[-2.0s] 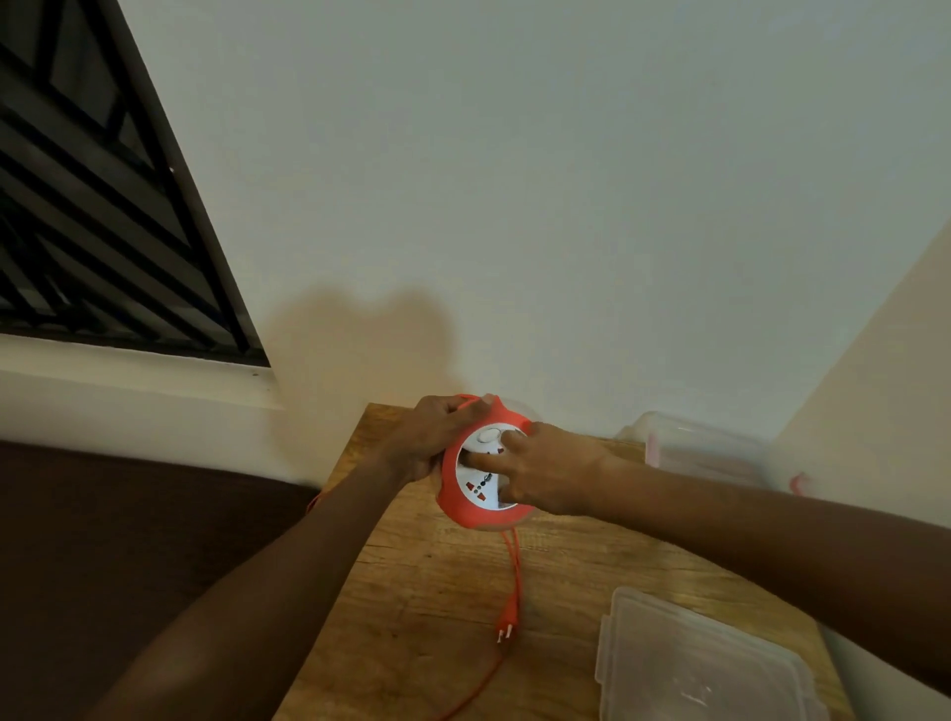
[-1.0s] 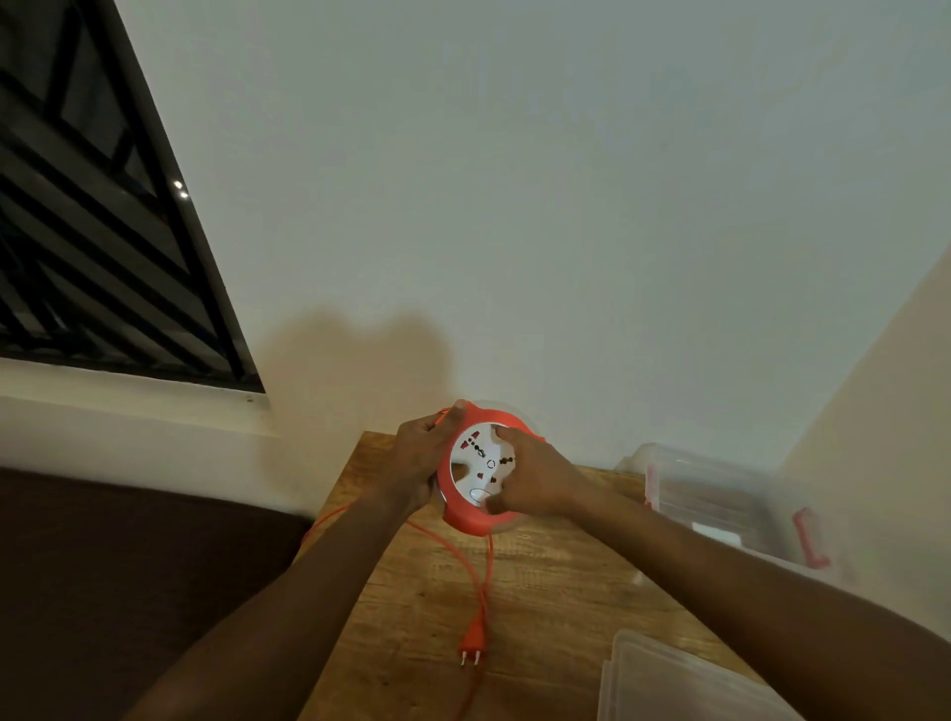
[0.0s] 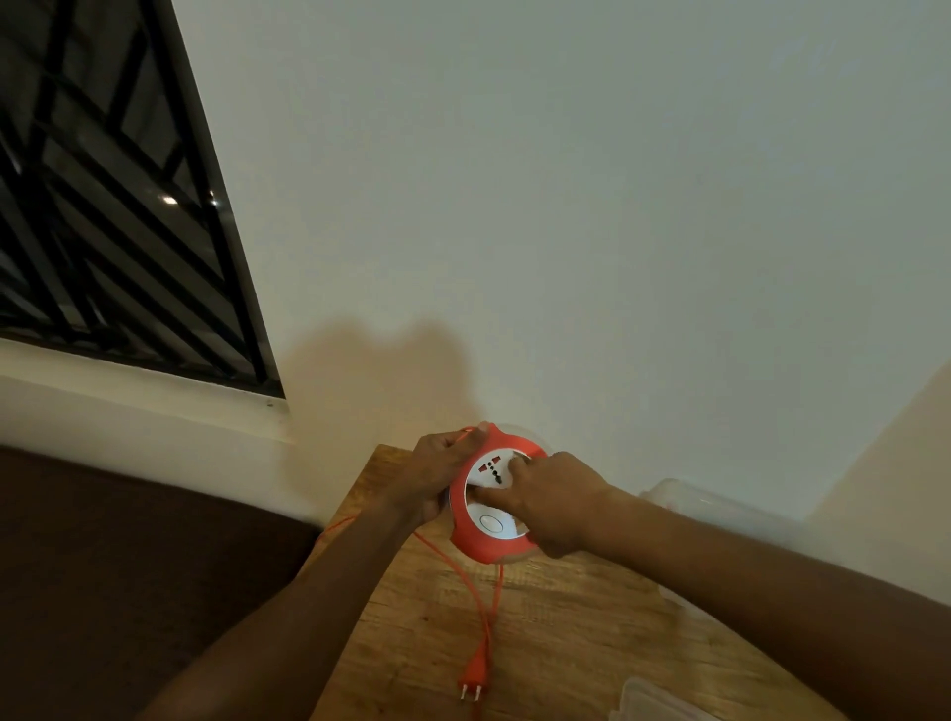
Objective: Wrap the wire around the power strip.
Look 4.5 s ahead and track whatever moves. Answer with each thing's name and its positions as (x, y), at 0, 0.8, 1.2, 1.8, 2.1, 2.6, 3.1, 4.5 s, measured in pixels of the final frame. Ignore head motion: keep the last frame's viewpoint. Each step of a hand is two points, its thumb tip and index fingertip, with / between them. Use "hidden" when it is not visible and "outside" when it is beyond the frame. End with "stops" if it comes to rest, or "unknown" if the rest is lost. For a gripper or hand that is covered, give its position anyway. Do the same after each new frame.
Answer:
round red and white power strip reel with cord: (498, 494) (503, 470) (508, 488) (507, 493) (515, 474) (524, 457) (522, 470) (531, 477)
left hand: (487, 428)/(496, 446) (472, 411)/(486, 428) (499, 419)/(506, 438) (523, 423)/(522, 439) (513, 409)/(518, 432) (495, 399)/(501, 411) (510, 402)/(512, 422) (513, 416)/(518, 428)
right hand: (535, 528)/(468, 478) (499, 477)/(515, 432) (547, 525)/(510, 516) (560, 530)/(502, 512) (541, 507)/(487, 473) (522, 435)/(533, 426) (571, 507)/(524, 496) (524, 442)/(529, 412)

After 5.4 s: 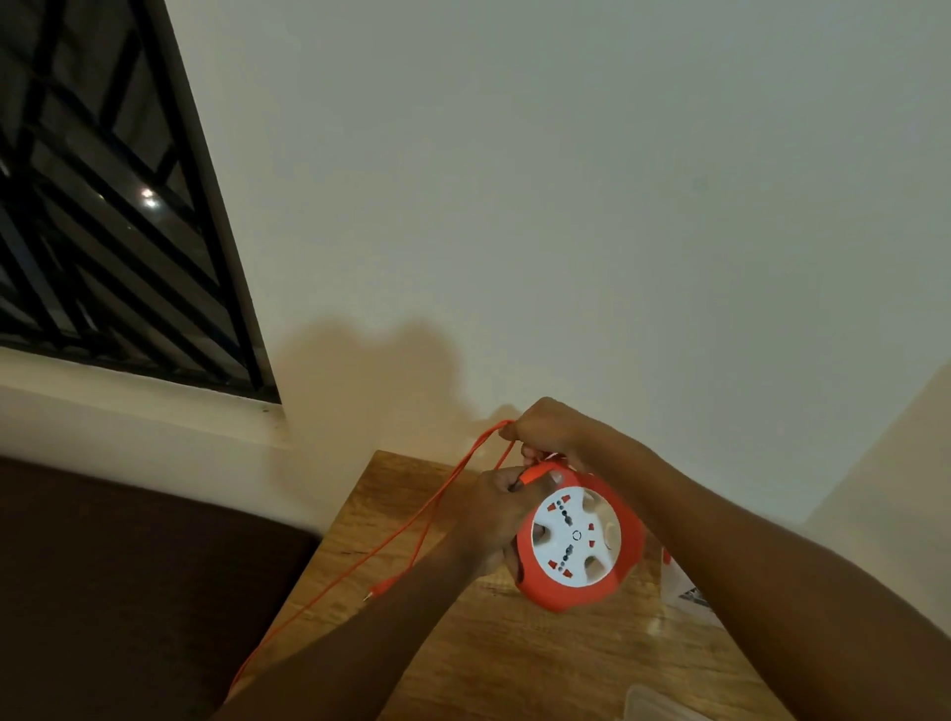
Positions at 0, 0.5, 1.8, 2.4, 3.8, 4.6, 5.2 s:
round red and white power strip reel with cord: (576, 535) (554, 533) (551, 607) (525, 569) (526, 557) (518, 554) (529, 516)
left hand: (557, 476)/(560, 483) (533, 474)/(536, 488) (528, 536)/(528, 545) (503, 502)/(511, 517) (503, 487)/(514, 510) (517, 485)/(525, 507) (497, 465)/(508, 488)
right hand: (504, 432)/(519, 448) (420, 416)/(442, 400) (574, 402)/(588, 376) (586, 607)/(523, 586) (563, 600)/(523, 576) (553, 585)/(497, 550) (539, 518)/(551, 490)

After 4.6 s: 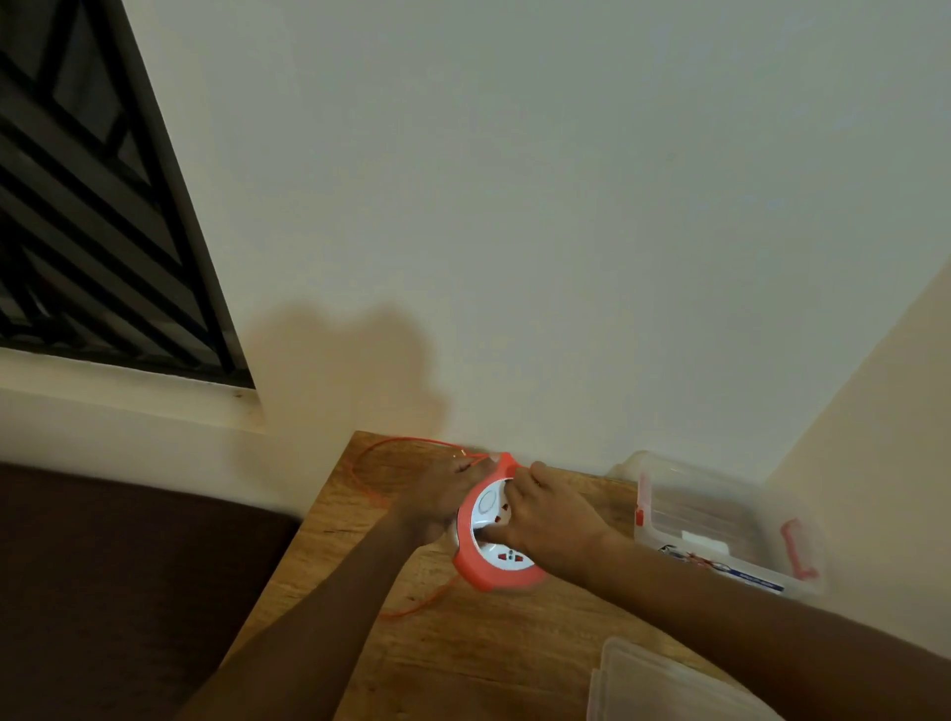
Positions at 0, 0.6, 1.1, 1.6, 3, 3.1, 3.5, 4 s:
round red and white power strip reel with cord: (499, 523) (510, 486) (516, 508) (517, 500) (522, 495) (522, 479) (521, 476) (510, 491)
left hand: (497, 457)/(506, 478) (477, 439)/(488, 461) (501, 451)/(508, 466) (502, 442)/(510, 449) (506, 439)/(510, 448) (496, 428)/(499, 443) (485, 428)/(495, 443) (498, 429)/(505, 444)
right hand: (534, 550)/(479, 520) (519, 488)/(530, 461) (540, 542)/(492, 516) (538, 549)/(506, 488) (524, 522)/(495, 474) (513, 505)/(500, 451) (506, 479)/(524, 437) (553, 510)/(522, 515)

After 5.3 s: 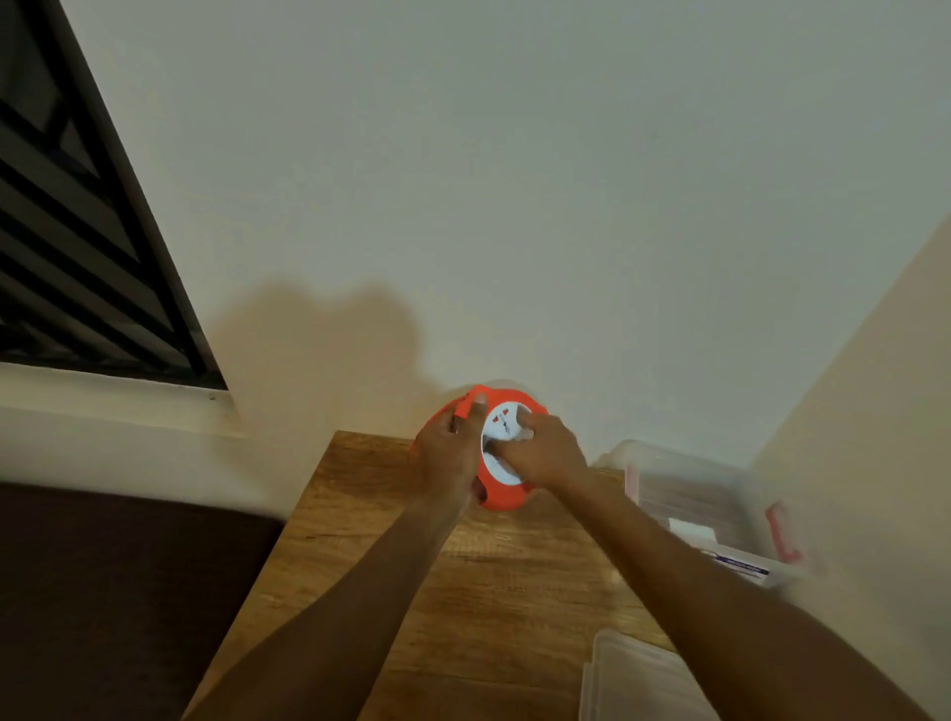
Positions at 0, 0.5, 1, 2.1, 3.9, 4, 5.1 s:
round red and white power strip reel with cord: (505, 443) (505, 490) (538, 567) (522, 551) (470, 550) (477, 563) (478, 562)
left hand: (484, 398)/(492, 409) (489, 433)/(495, 440) (530, 516)/(528, 519) (496, 494)/(500, 507) (480, 504)/(483, 518) (476, 502)/(482, 513) (499, 532)/(475, 528)
right hand: (485, 440)/(509, 411) (501, 426)/(496, 413) (427, 391)/(428, 379) (512, 536)/(495, 533) unknown

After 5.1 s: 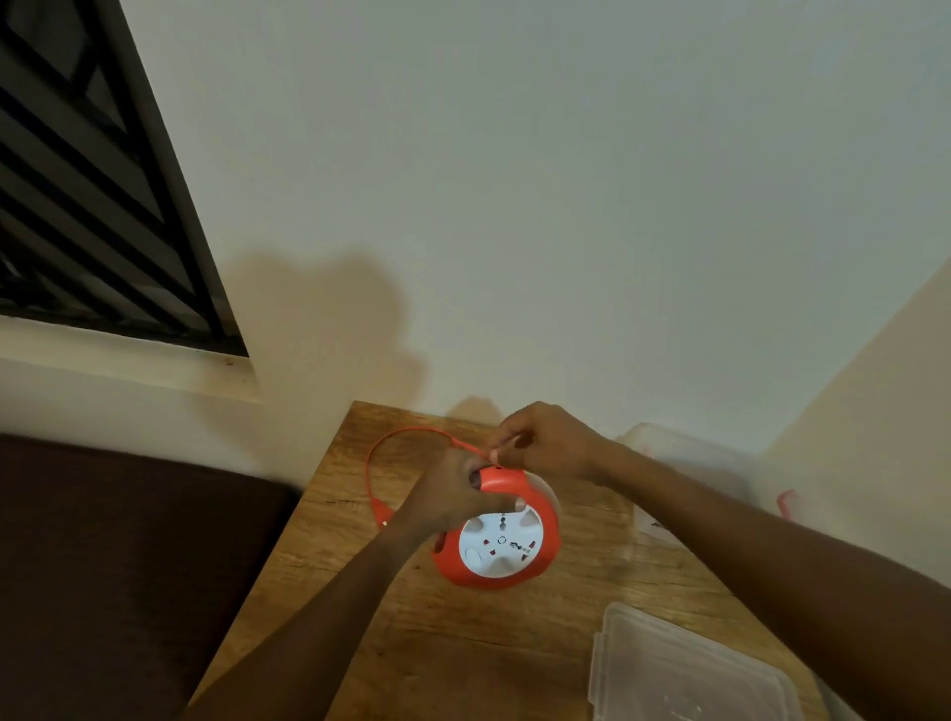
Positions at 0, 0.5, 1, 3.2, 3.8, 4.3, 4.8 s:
round red and white power strip reel with cord: (499, 534) (514, 513) (524, 496) (479, 508) (488, 485) (504, 477) (513, 465)
left hand: (521, 505)/(496, 501) (525, 473)/(511, 466) (510, 458)/(501, 450) (499, 444)/(505, 456) (502, 420)/(509, 437) (503, 412)/(517, 424) (497, 407)/(509, 413)
right hand: (500, 456)/(489, 452) (477, 406)/(457, 397) (451, 399)/(444, 390) (509, 545)/(471, 529) (492, 525)/(479, 501) (491, 515)/(497, 483) (488, 459)/(522, 419)

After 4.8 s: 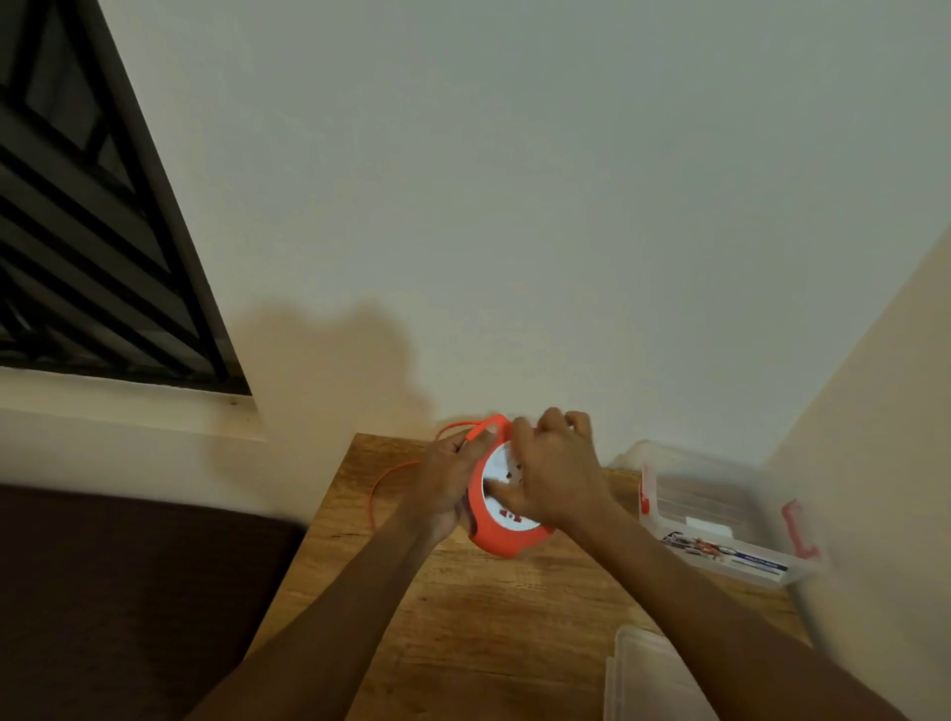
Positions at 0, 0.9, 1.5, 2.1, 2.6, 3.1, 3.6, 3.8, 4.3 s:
round red and white power strip reel with cord: (513, 486) (494, 483) (505, 459) (503, 480) (504, 495) (492, 482) (504, 465) (486, 455) (485, 521)
left hand: (494, 430)/(506, 435) (486, 420)/(493, 429) (485, 407)/(491, 407) (491, 425)/(499, 430) (498, 434)/(506, 442) (495, 420)/(507, 428) (471, 419)/(483, 420) (453, 408)/(466, 413) (477, 463)/(483, 471)
right hand: (488, 481)/(519, 440) (514, 536)/(481, 488) (497, 482)/(484, 423) (514, 512)/(500, 492) (530, 528)/(489, 499) (504, 509)/(485, 462) (477, 463)/(497, 446) (490, 486)/(486, 462) (490, 559)/(460, 500)

